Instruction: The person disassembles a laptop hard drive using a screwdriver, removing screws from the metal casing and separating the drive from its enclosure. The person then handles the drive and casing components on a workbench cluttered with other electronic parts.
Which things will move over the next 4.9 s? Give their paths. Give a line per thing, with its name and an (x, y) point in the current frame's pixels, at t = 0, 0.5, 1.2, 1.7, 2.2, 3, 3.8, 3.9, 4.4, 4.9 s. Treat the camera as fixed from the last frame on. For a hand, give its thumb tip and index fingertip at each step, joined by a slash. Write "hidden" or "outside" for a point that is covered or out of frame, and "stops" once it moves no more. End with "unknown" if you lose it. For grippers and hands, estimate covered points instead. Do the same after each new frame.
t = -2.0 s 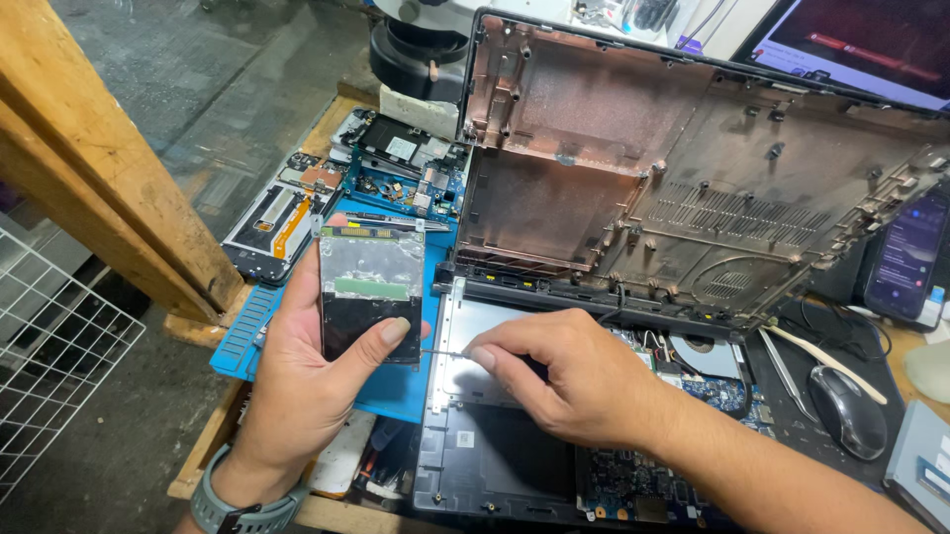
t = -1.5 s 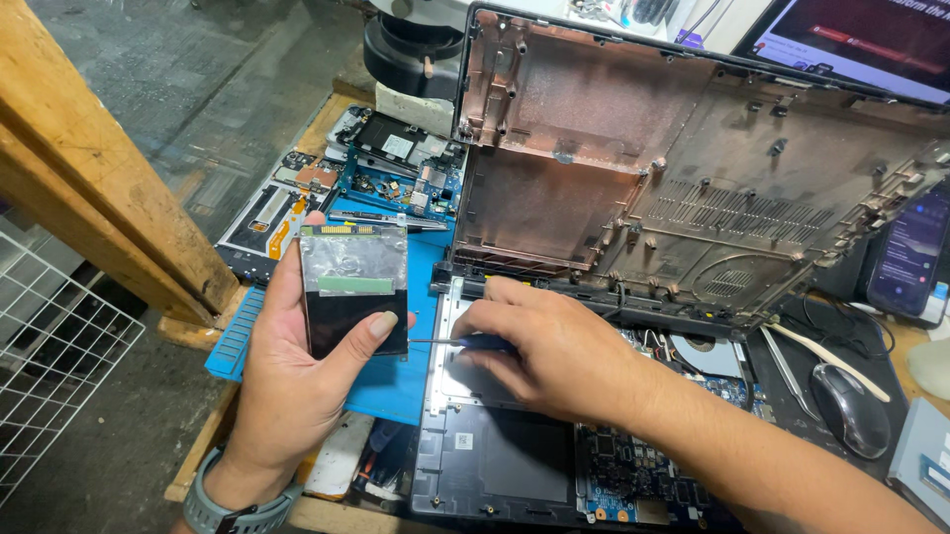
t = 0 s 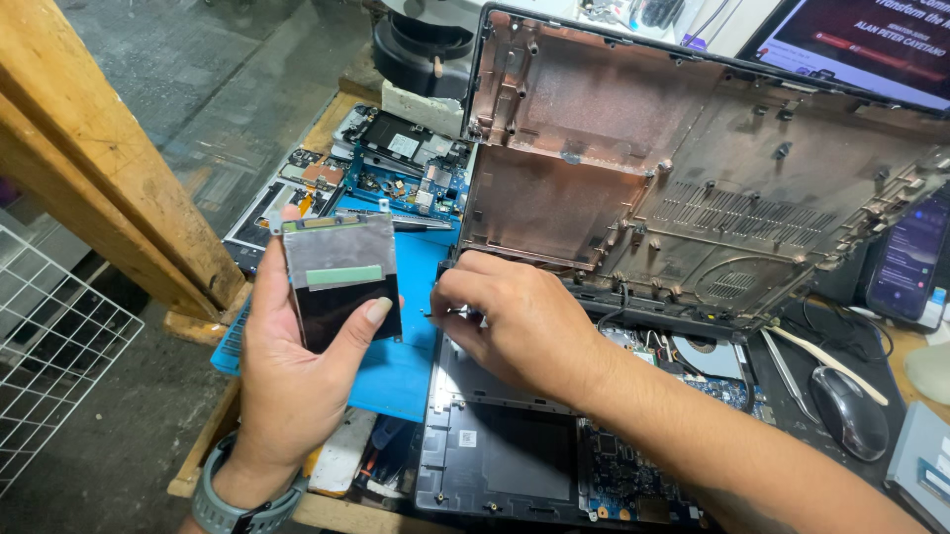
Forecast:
blue-handled screwdriver: (460, 313) hidden hidden (470, 342) (453, 321) (467, 319) (481, 328) (482, 330) (476, 323) (477, 312)
hard drive with black and silver foil cover: (344, 282) (312, 282) (289, 289) (348, 301) (337, 301) (335, 304) (348, 307) stops
metal drive caddy: (344, 283) (309, 283) (286, 289) (335, 306) (340, 304) (339, 306) (351, 309) stops
left hand: (384, 303)/(317, 211) (343, 298)/(304, 247) (230, 301)/(235, 206) (291, 303)/(351, 247) (396, 322)/(318, 209) (406, 328)/(278, 224) (411, 328)/(296, 230) (409, 329)/(290, 229) (408, 325)/(292, 227) (402, 325)/(293, 223)
right hand: (440, 331)/(443, 312) (427, 311)/(423, 306) (433, 290)/(424, 265) (474, 374)/(465, 321) (472, 347)/(461, 307) (498, 331)/(476, 328) (476, 351)/(467, 313) (466, 361)/(469, 280) (459, 342)/(463, 320) (435, 312)/(424, 308)

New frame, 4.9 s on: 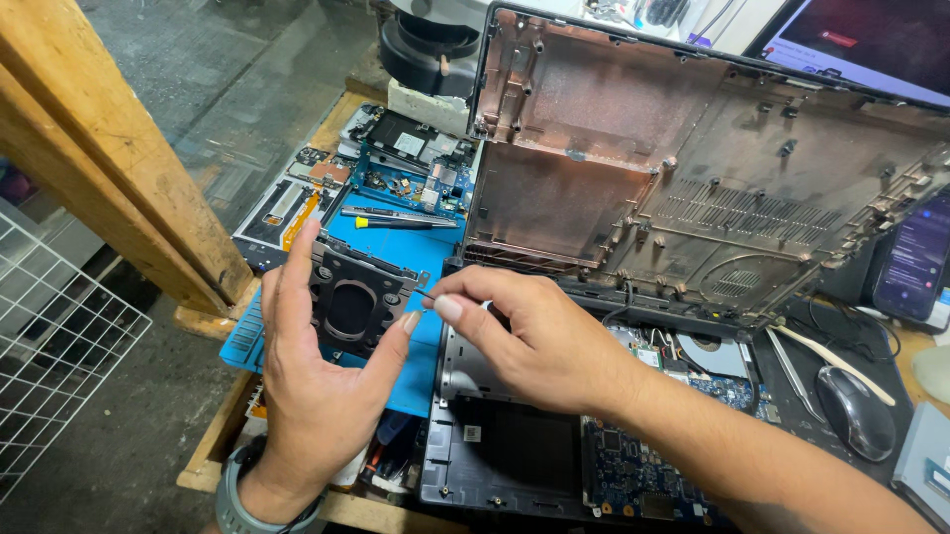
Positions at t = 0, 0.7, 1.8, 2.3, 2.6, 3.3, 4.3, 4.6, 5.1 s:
blue-handled screwdriver: (484, 309) (463, 297) (451, 306) (477, 314) (500, 321) (438, 353) (441, 351) (428, 346) (466, 339)
hard drive with black and silver foil cover: (358, 301) (364, 302) (306, 280) (308, 280) (328, 278) (327, 283) (296, 299) (294, 293) (315, 288)
metal drive caddy: (359, 303) (364, 305) (309, 282) (311, 280) (330, 277) (330, 285) (300, 302) (299, 296) (318, 291)
left hand: (409, 320)/(304, 219) (409, 324)/(317, 226) (375, 287)/(286, 210) (325, 277)/(293, 206) (332, 271)/(320, 205) (361, 288)/(313, 208) (386, 324)/(237, 234) (379, 312)/(238, 222) (398, 309)/(255, 212)
right hand: (443, 308)/(431, 304) (435, 310)/(450, 302) (425, 309)/(432, 300) (489, 282)/(458, 262) (490, 344)/(469, 268) (468, 386)/(450, 356) (459, 363)/(454, 353) (444, 399)/(435, 331) (440, 359)/(443, 331)

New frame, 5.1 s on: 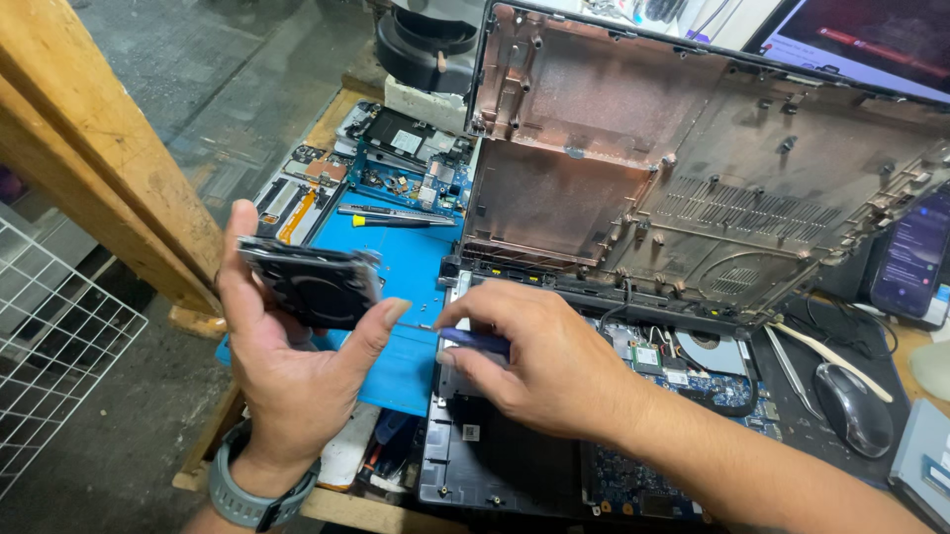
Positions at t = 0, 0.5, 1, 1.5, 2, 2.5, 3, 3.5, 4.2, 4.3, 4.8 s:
blue-handled screwdriver: (463, 337) (438, 328) (465, 329) (465, 327) (466, 318) (470, 299) hidden hidden hidden hidden hidden
hard drive with black and silver foil cover: (310, 285) (314, 279) (320, 274) (324, 272) (326, 270) (253, 356) (254, 446) (201, 517) outside outside outside
metal drive caddy: (313, 288) (317, 282) (323, 277) (327, 275) (329, 273) (248, 357) (248, 449) (197, 517) outside outside outside
left hand: (394, 306)/(249, 208) (396, 297)/(265, 200) (401, 292)/(275, 195) (400, 292)/(273, 194) (401, 286)/(275, 190) (279, 384)/(223, 296) (188, 455)/(271, 361) (254, 510)/(345, 423) outside outside outside
right hand: (436, 356)/(440, 329) (444, 336)/(445, 328) (436, 350)/(441, 306) (433, 343)/(438, 309) (459, 334)/(450, 314) (442, 314)/(437, 294) (442, 326)/(433, 306) (341, 362)/(386, 331) outside outside outside

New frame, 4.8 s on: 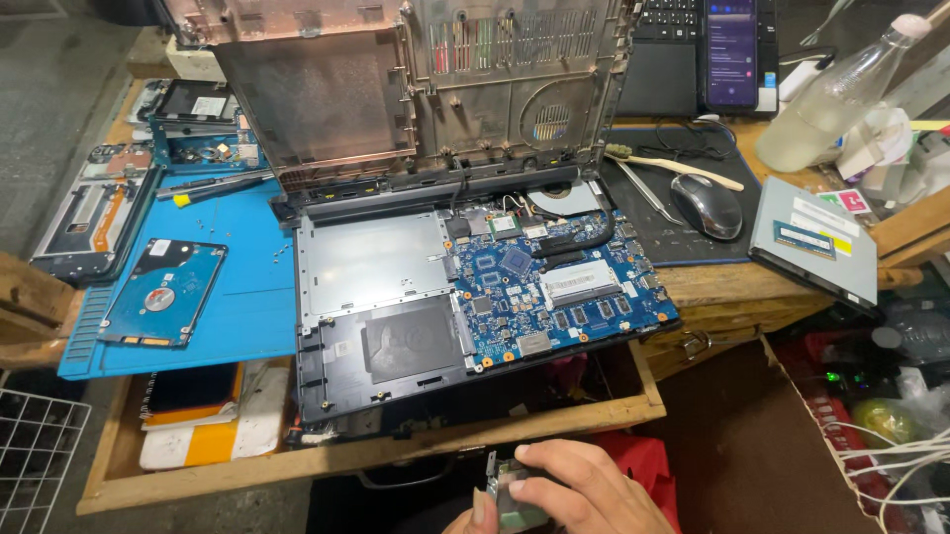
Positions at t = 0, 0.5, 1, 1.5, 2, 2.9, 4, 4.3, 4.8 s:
blue-handled screwdriver: hidden hidden hidden hidden (594, 505) (592, 531) hidden hidden hidden
hard drive with black and silver foil cover: (517, 497) (524, 497) (527, 498) (534, 498) (545, 493) (535, 504) (458, 459) (272, 428) (204, 369)
metal drive caddy: (499, 490) (515, 493) (516, 494) (524, 497) (544, 493) (534, 504) (389, 457) (357, 447) (320, 403)
left hand: (499, 501)/(519, 470) (497, 498)/(525, 474) (496, 501)/(531, 483) (505, 505)/(543, 487) outside/(544, 461) (510, 530)/(531, 489) unknown
right hand: (540, 518)/(525, 478) (526, 506)/(537, 451) (530, 514)/(530, 459) (543, 520)/(536, 454) (584, 523)/(553, 429) (565, 517)/(537, 455) (517, 465)/(469, 403) (354, 455)/(304, 355) (294, 416)/(256, 299)

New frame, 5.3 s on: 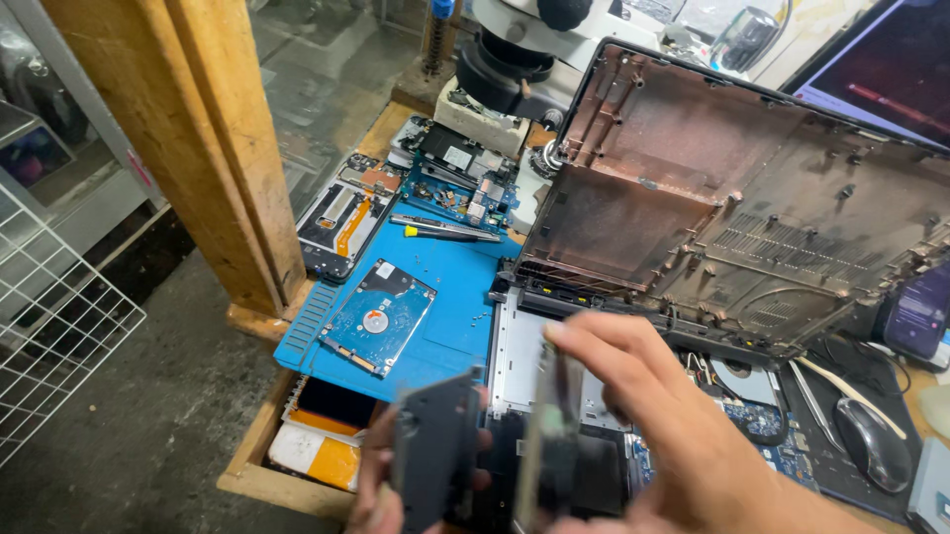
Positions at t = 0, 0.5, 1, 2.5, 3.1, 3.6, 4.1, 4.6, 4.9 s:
hard drive with black and silver foil cover: (549, 438) (378, 214) (350, 225) (362, 223) stops
metal drive caddy: (436, 452) (319, 465) (316, 472) (305, 482) outside outside outside outside outside
hard drive with blue circuit board: (378, 317) (378, 317) (378, 317) (421, 324) outside outside outside outside outside
left hand: (382, 474)/(428, 396) (269, 505)/(323, 412) (257, 453)/(340, 410) (265, 501)/(306, 412) outside/(487, 501) outside outside outside outside
right hand: (557, 516)/(561, 328) (364, 274)/(385, 155) (328, 272)/(355, 185) (417, 345)/(412, 305) outside outside outside outside outside

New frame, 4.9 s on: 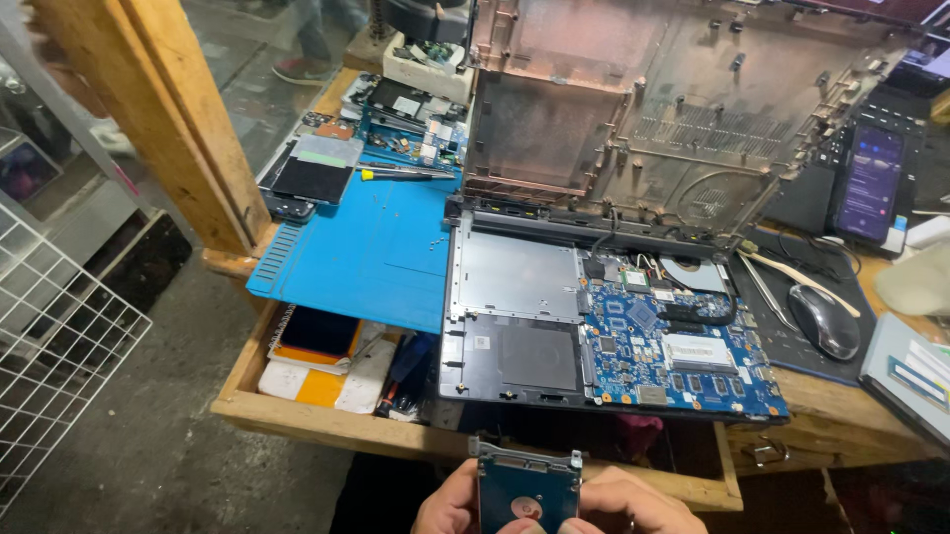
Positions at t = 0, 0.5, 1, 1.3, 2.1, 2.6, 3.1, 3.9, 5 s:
metal drive caddy: (525, 487) (568, 523) (555, 515) (557, 518) (545, 512) (554, 496) (561, 514) outside (547, 527)
hard drive with blue circuit board: (527, 498) (574, 530) (560, 523) (562, 523) (551, 516) (548, 515) (545, 517) outside (546, 532)
left hand: (527, 513)/(523, 461) outside/(539, 505) (515, 531)/(526, 499) outside/(522, 503) (494, 530)/(505, 499) outside/(542, 480) (540, 514)/(573, 487) outside outside/(541, 512)
right hand: (571, 520)/(572, 496) (584, 523)/(576, 489) (581, 530)/(581, 487) (577, 526)/(575, 489) (568, 507)/(560, 481) (606, 524)/(594, 512) outside/(590, 522) outside outside/(589, 512)

